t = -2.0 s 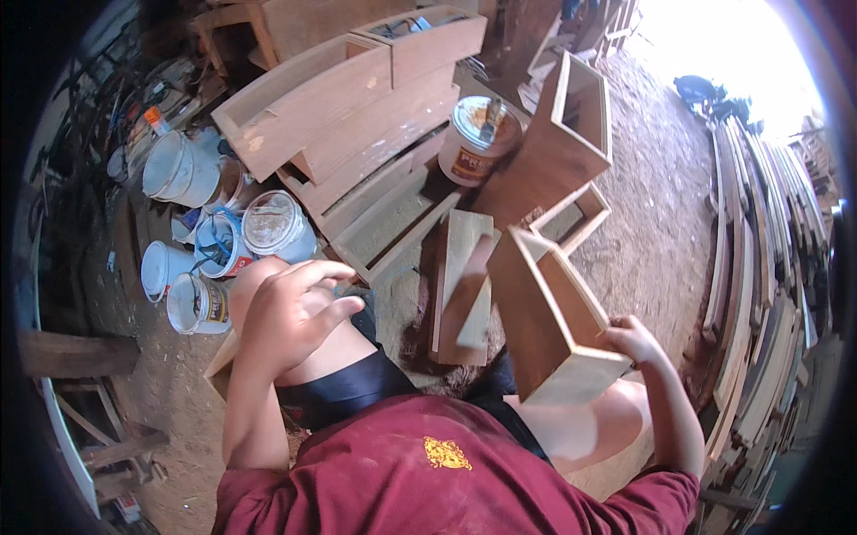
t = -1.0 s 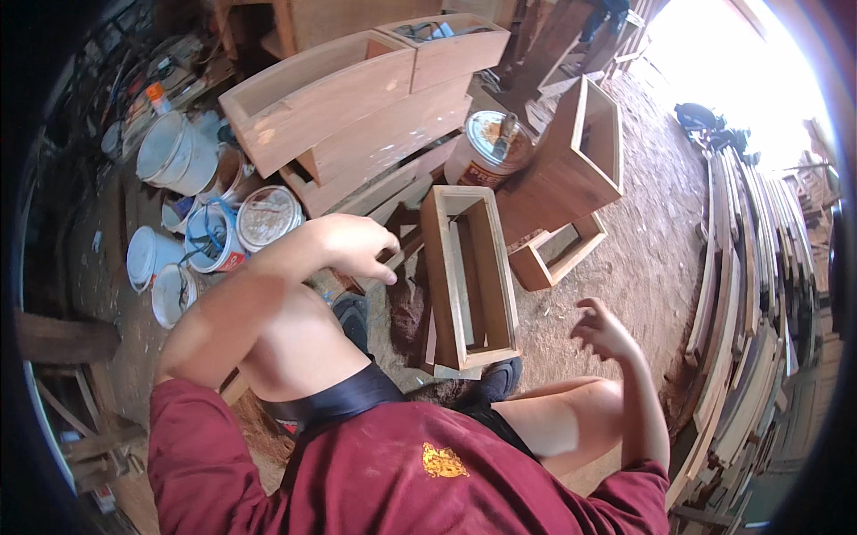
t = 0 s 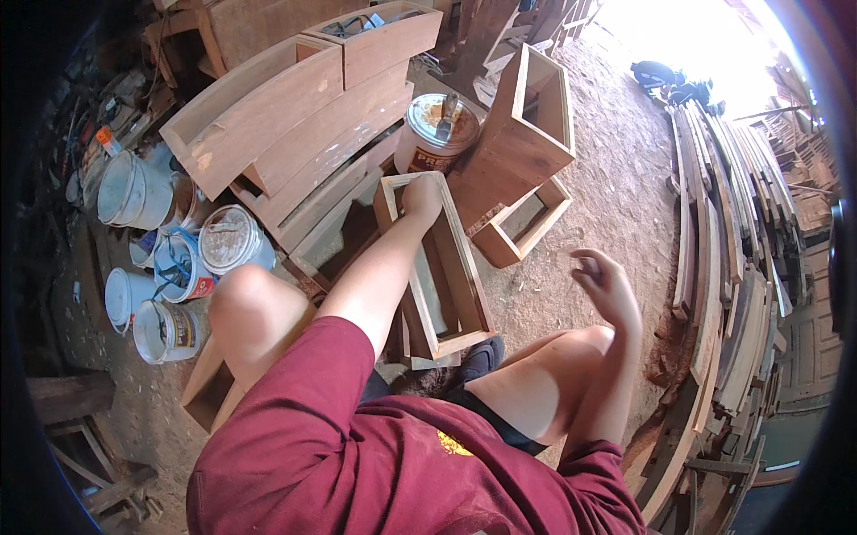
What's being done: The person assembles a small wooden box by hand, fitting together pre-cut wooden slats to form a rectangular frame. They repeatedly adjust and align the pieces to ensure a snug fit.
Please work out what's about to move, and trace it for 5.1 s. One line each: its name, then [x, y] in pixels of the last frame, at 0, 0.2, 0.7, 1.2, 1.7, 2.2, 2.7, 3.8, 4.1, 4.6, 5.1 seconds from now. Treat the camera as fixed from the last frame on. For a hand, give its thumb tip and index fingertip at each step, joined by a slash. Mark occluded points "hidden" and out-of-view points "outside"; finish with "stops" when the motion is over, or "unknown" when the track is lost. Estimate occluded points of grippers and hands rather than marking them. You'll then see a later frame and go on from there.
narrow rectangular wooden box frame: [437, 265] [435, 265] [444, 262] [435, 264] [438, 267] [437, 267] [441, 266] [439, 252] [452, 250] [442, 206] [446, 214]
left hand: [433, 183]/[433, 188] [432, 187]/[432, 183] [351, 191]/[349, 194] [372, 216]/[381, 187] [406, 203]/[396, 190] [397, 188]/[399, 187] [406, 191]/[406, 187] [430, 196]/[423, 193] [433, 195]/[427, 196] [408, 181]/[405, 178] [419, 185]/[419, 177]
right hand: [579, 273]/[574, 257] [650, 328]/[640, 326] [625, 323]/[624, 322] [481, 201]/[471, 208] [437, 242]/[441, 248] [409, 221]/[422, 223] [412, 214]/[428, 216] [417, 190]/[428, 180] [427, 186]/[438, 183] [408, 179]/[418, 176] [414, 186]/[422, 180]

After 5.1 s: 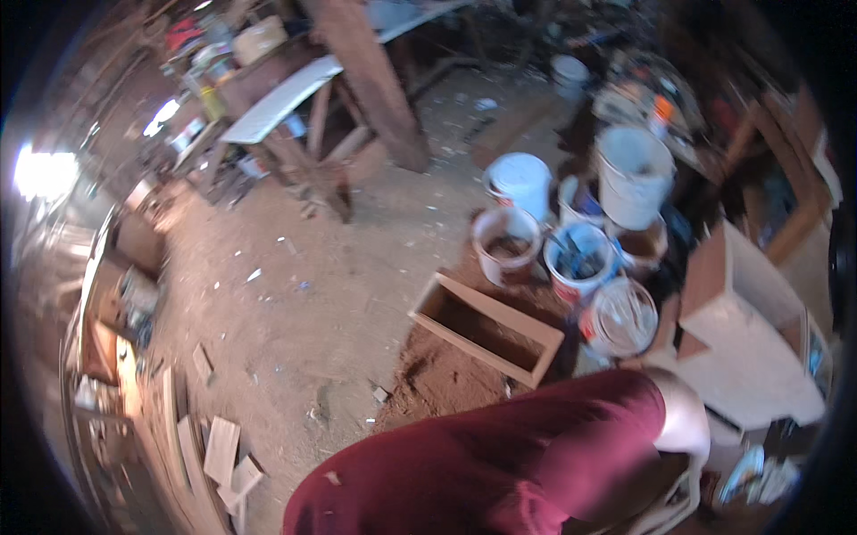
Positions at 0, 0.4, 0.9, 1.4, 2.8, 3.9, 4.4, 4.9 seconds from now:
narrow rectangular wooden box frame: [663, 502] [623, 509] [619, 511] [620, 511] [629, 526] [622, 525] [618, 509] [614, 512]
left hand: [688, 467]/[694, 460] [684, 456]/[681, 458] [680, 453]/[676, 451] [684, 456]/[685, 453] [674, 445]/[690, 429] [706, 473]/[711, 446] [651, 483]/[636, 453] [640, 498]/[637, 459]
right hand: [688, 465]/[692, 468] [672, 471]/[671, 481] [661, 478]/[660, 488] [666, 474]/[666, 484] outside [658, 529]/[647, 529] outside/[580, 531] outside

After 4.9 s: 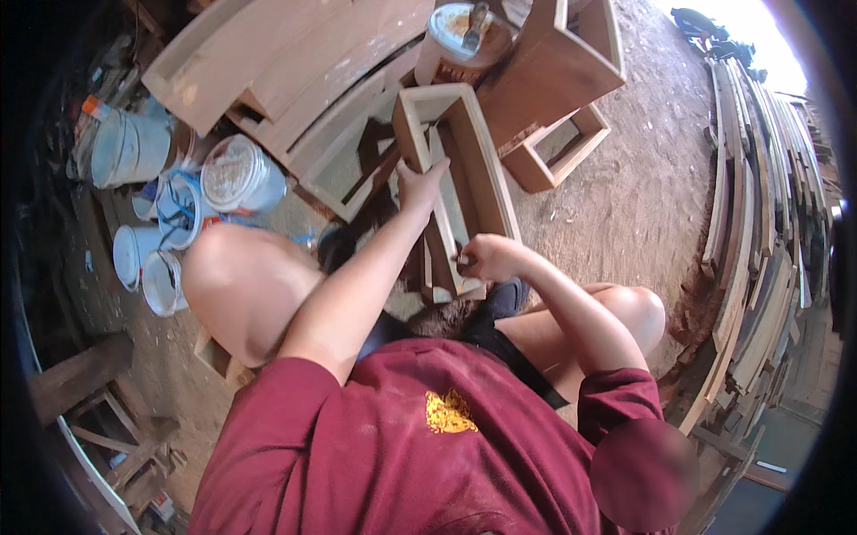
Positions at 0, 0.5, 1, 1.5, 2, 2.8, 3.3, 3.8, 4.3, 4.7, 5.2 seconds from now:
left hand: [447, 160]/[404, 159] [395, 103]/[390, 112] [705, 468]/[770, 388] [772, 318]/[789, 283] [587, 185]/[565, 171] [437, 314]/[511, 298] [368, 320]/[441, 284] [443, 249]/[503, 227] [445, 276]/[439, 261] [442, 270]/[445, 259] [410, 270]/[403, 226]
right hand: [462, 272]/[473, 269] [603, 199]/[607, 197] [686, 247]/[682, 256] [564, 357]/[559, 362] [700, 275]/[695, 266] [553, 215]/[553, 192] [542, 206]/[539, 182] [552, 206]/[549, 178] [540, 207]/[544, 184] [546, 184]/[557, 187] [535, 163]/[538, 148]

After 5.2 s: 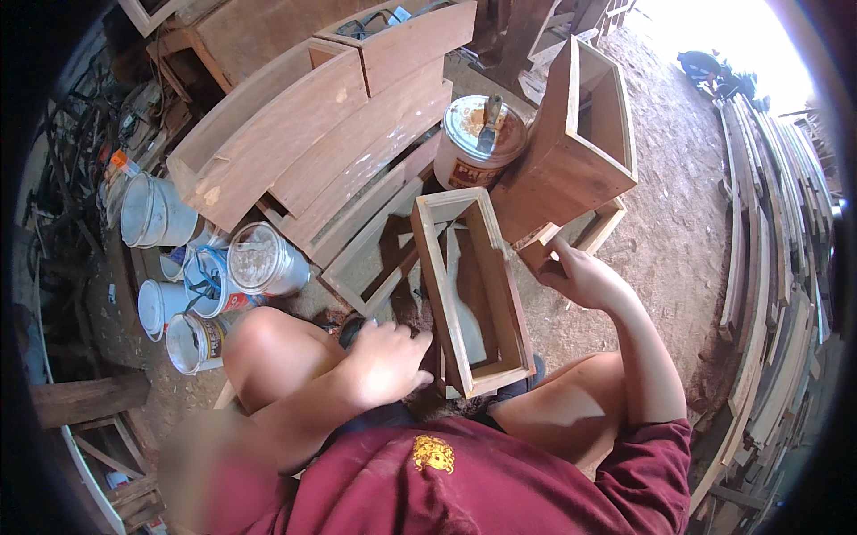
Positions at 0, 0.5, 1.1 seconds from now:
left hand: [423, 378]/[419, 336] [426, 377]/[416, 344] [382, 348]/[371, 329]
right hand: [547, 275]/[552, 258] [523, 298]/[521, 277] [502, 308]/[487, 289]

